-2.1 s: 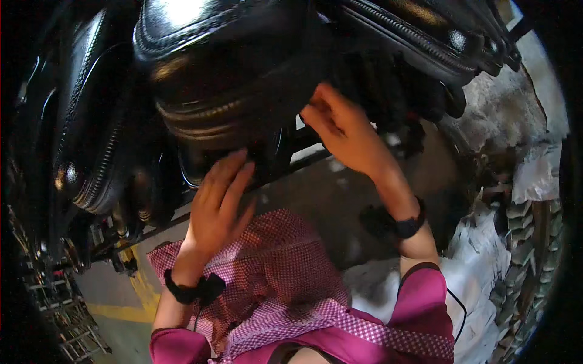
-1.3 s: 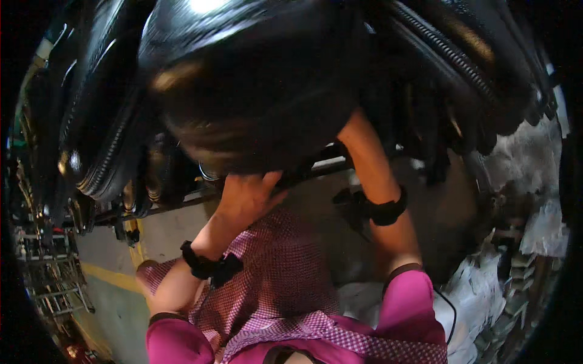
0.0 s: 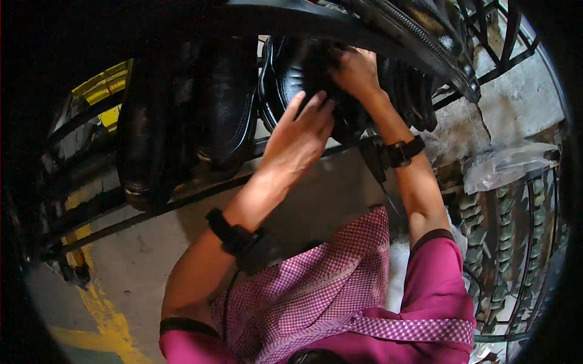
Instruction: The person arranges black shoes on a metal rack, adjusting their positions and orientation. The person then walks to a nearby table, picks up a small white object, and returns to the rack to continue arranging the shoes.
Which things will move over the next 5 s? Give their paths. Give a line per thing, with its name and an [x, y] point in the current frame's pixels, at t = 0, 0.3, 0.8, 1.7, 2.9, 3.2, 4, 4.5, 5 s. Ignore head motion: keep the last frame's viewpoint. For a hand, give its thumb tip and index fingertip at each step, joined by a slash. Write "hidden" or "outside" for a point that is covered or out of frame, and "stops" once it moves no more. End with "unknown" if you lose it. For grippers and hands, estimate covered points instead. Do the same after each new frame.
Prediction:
black leather shoe: [226, 105] [226, 105] [226, 105] [226, 105] [226, 105] [219, 81] [235, 79] [234, 77] [237, 89]
left hand: [318, 142]/[334, 114] [335, 140]/[350, 116] [312, 150]/[337, 107] [315, 135]/[328, 109] [313, 140]/[328, 106] [261, 143]/[245, 75] [255, 150]/[203, 107] [258, 144]/[213, 103] [256, 147]/[226, 109]
right hand: [329, 67]/[330, 55] [330, 51]/[334, 38] [332, 78]/[335, 60] [324, 48]/[331, 29] [323, 76]/[327, 85] [272, 57]/[271, 51] [254, 49]/[259, 65] [242, 100]/[253, 112] [209, 79]/[212, 64]

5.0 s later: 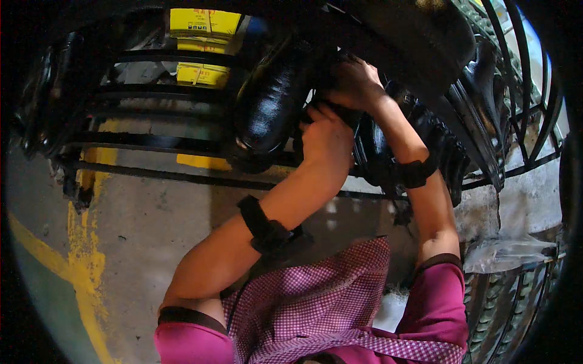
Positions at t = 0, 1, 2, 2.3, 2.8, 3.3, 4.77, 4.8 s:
black leather shoe: [337, 111] [325, 130] [330, 136] stops
black leather shoe: [273, 98] [275, 106] [274, 114] [280, 111] [278, 118] [277, 112] stops
black leather loafer: hidden [402, 6] [402, 6] [402, 6] [402, 6] [402, 6] outside outside
left hand: [335, 163]/[323, 122] [286, 80]/[255, 59] [294, 125]/[259, 73] [295, 125]/[261, 72] [293, 125]/[260, 71] [313, 103]/[277, 100] [389, 88]/[436, 10] [391, 87]/[436, 9]
right hand: [323, 92]/[326, 81] [322, 102]/[322, 92] [285, 65]/[289, 58] [274, 57]/[276, 54] [269, 73]/[277, 73] [420, 175]/[436, 193] [457, 17]/[458, 40] [462, 27]/[461, 49]

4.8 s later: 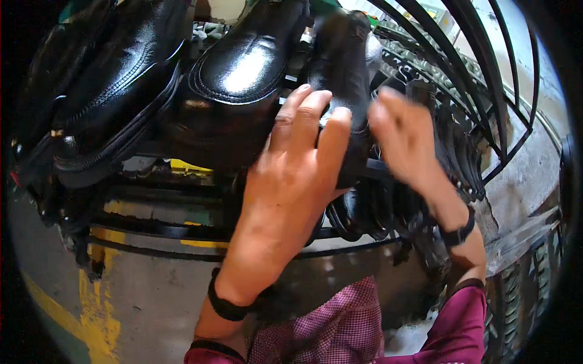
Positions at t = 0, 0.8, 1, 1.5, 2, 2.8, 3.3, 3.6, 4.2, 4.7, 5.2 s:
black leather loafer: [339, 86] [349, 97] [347, 95] [353, 100] [348, 98] [336, 105] stops
black leather loafer: [240, 75] [240, 75] [240, 75] [240, 75] [263, 61] [269, 72] [261, 76] [251, 64] [260, 64] [260, 67] [217, 75]
left hand: [330, 179]/[347, 115] [367, 175]/[366, 124] [364, 175]/[364, 125] [305, 119]/[306, 64] [271, 130]/[240, 70] unknown
right hand: [377, 110]/[382, 125] [319, 49]/[328, 40] [321, 46]/[323, 36] [316, 52]/[319, 36] [329, 24]/[333, 22] [258, 23]/[266, 9] [256, 35]/[275, 31] [327, 13]/[353, 39] [280, 17]/[297, 35] outside/[280, 2] [265, 3]/[258, 26]

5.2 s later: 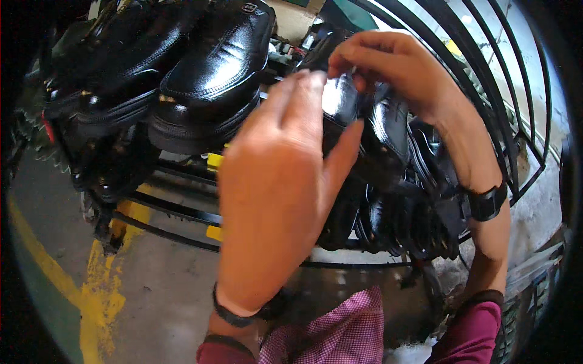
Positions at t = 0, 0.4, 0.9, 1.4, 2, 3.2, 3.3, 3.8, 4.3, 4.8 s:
black leather loafer: [214, 75] [214, 75] [232, 74] [228, 74] [223, 62] [217, 64] [232, 72] [228, 69] stops
black leather loafer: [135, 68] [135, 68] [135, 68] [135, 68] [135, 68] [135, 68] [135, 68] [136, 64] [161, 64] [173, 54]
left hand: [345, 122]/[321, 81] [193, 107]/[177, 56] [238, 143]/[213, 81] [238, 143]/[214, 83] [236, 146]/[219, 88] [226, 147]/[213, 84] [175, 141]/[148, 82] [137, 99]/[106, 68] [142, 102]/[110, 68] [142, 100]/[117, 57]
right hand: [346, 54]/[336, 67] [271, 31]/[275, 36] [263, 16]/[264, 26] [272, 26]/[274, 36] [272, 48]/[285, 62] [235, 7]/[248, 1] [213, 31]/[231, 21] [234, 11]/[247, 9] [171, 16]/[182, 4] [169, 17]/[193, 10]

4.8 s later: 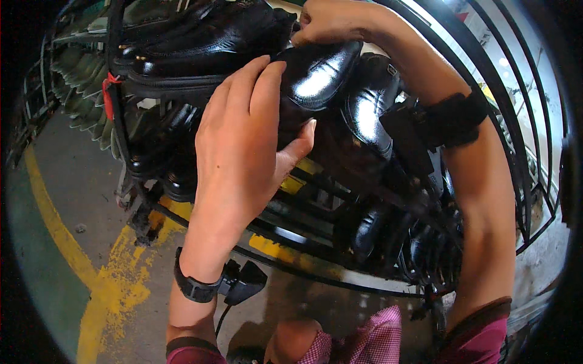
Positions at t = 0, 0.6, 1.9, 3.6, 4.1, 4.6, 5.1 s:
black leather loafer: [312, 80] [280, 95] hidden hidden hidden hidden hidden
black leather shoe: [226, 170] [226, 170] [211, 148] [223, 158] [224, 158] [219, 159] [204, 163]
left hand: [289, 119]/[279, 64] [181, 153]/[176, 127] [205, 183]/[173, 154] unknown
right hand: [302, 35]/[319, 36] [405, 244]/[431, 249] [226, 125]/[228, 134] [236, 127]/[244, 123] [239, 126]/[250, 125] [247, 119]/[250, 116] [203, 121]/[211, 113]

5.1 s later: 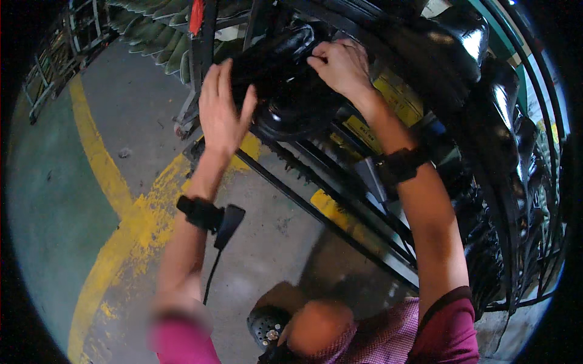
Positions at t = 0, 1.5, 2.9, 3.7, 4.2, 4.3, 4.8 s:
left hand: [259, 91]/[233, 62] [258, 93]/[247, 64] [395, 314]/[403, 307] [427, 314]/[436, 301] [399, 302]/[397, 293] [375, 307]/[374, 301] outside
right hand: [313, 58]/[321, 52] [287, 56]/[297, 58] [491, 268]/[488, 254] [483, 266]/[488, 265] [498, 258]/[481, 255] [494, 257]/[477, 257] [454, 304]/[448, 306]

